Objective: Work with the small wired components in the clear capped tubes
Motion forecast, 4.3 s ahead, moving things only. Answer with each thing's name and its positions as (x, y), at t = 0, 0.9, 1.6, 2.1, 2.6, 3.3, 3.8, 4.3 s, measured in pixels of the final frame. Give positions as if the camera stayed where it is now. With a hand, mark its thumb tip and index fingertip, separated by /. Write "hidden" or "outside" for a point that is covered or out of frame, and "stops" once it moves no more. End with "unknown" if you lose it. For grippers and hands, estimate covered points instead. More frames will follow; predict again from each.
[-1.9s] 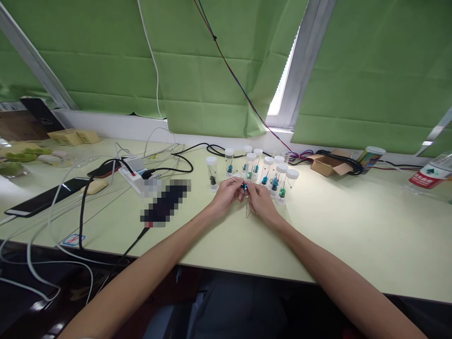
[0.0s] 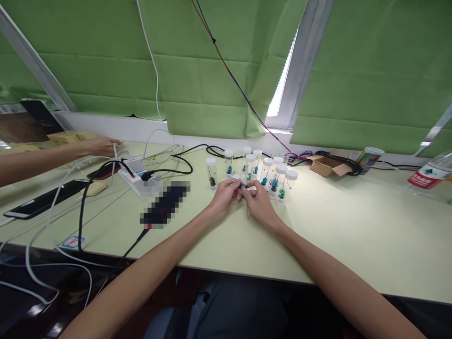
right hand: (242, 188)/(246, 190) (244, 185)/(248, 194) (243, 186)/(248, 190) (245, 184)/(248, 191) (249, 181)/(248, 199) (248, 181)/(248, 200) (242, 186)/(247, 193) (245, 183)/(247, 197)

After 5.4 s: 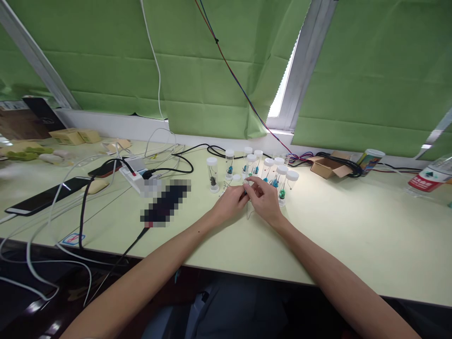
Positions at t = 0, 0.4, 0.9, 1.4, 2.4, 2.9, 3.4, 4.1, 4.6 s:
blue wired component: (249, 194) (251, 196) (257, 193) (252, 192) (262, 174) (253, 179) (249, 179) (247, 180) (239, 183)
left hand: (248, 193)/(252, 199) (253, 194)/(252, 200) (248, 181)/(245, 177) (253, 184)/(249, 182) (237, 185)/(243, 173) (241, 186)/(248, 177) stops
right hand: (247, 185)/(245, 183) (254, 180)/(251, 187) (260, 176)/(257, 186) (256, 177)/(260, 190) (282, 170)/(276, 178) (270, 169)/(269, 180) (263, 172)/(264, 182) (271, 168)/(264, 173) (259, 174)/(251, 177)

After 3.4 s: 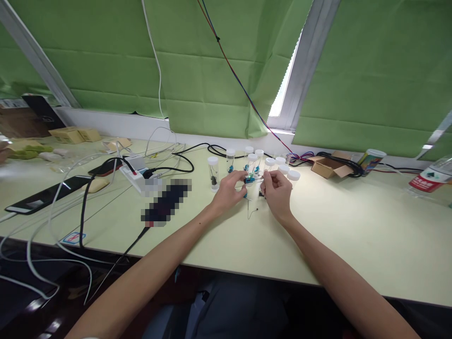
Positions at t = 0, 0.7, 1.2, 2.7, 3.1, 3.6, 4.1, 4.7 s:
blue wired component: (250, 179) (248, 179) (240, 183) (236, 181) (236, 182) (234, 183) (234, 187) (237, 187)
left hand: (242, 186)/(249, 177) (240, 186)/(247, 176) (240, 186)/(248, 177) (241, 181)/(240, 173) (240, 183)/(241, 174) (237, 186)/(238, 179) (238, 189)/(241, 181) (239, 192)/(244, 183)
right hand: (264, 172)/(265, 181) (272, 167)/(265, 173) (260, 174)/(252, 176) (250, 198)/(250, 200) (248, 199)/(250, 201) (255, 185)/(253, 189) (261, 177)/(257, 182) (262, 175)/(259, 180)

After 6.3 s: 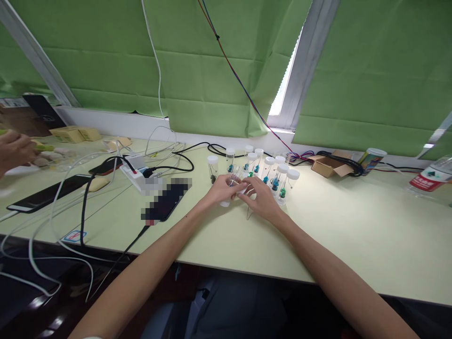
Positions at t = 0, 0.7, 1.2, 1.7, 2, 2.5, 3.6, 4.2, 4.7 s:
blue wired component: (232, 184) (241, 195) (242, 204) (244, 202) (244, 203) (244, 202) (244, 203) (246, 203) (243, 189)
clear plastic tube with white base: (230, 188) (240, 195) (242, 204) (242, 203) (244, 203) (243, 203) (242, 205) (244, 205) (243, 188)
white tube cap: hidden (261, 175) (259, 176) (257, 178) (257, 178) (255, 180) (255, 181) (255, 182) (250, 164)
left hand: (250, 184)/(242, 186) (251, 181)/(250, 188) (255, 197)/(252, 196) (255, 191)/(251, 197) (252, 184)/(251, 195) (254, 187)/(249, 197) (254, 189)/(245, 199) (255, 189)/(247, 200) (252, 174)/(247, 176)
right hand: (240, 194)/(240, 184) (261, 172)/(261, 176) (257, 174)/(257, 176) (256, 175)/(250, 172) (257, 175)/(250, 173) (250, 179)/(248, 176) (252, 181)/(248, 180) (253, 180)/(248, 180) (265, 173)/(256, 168)

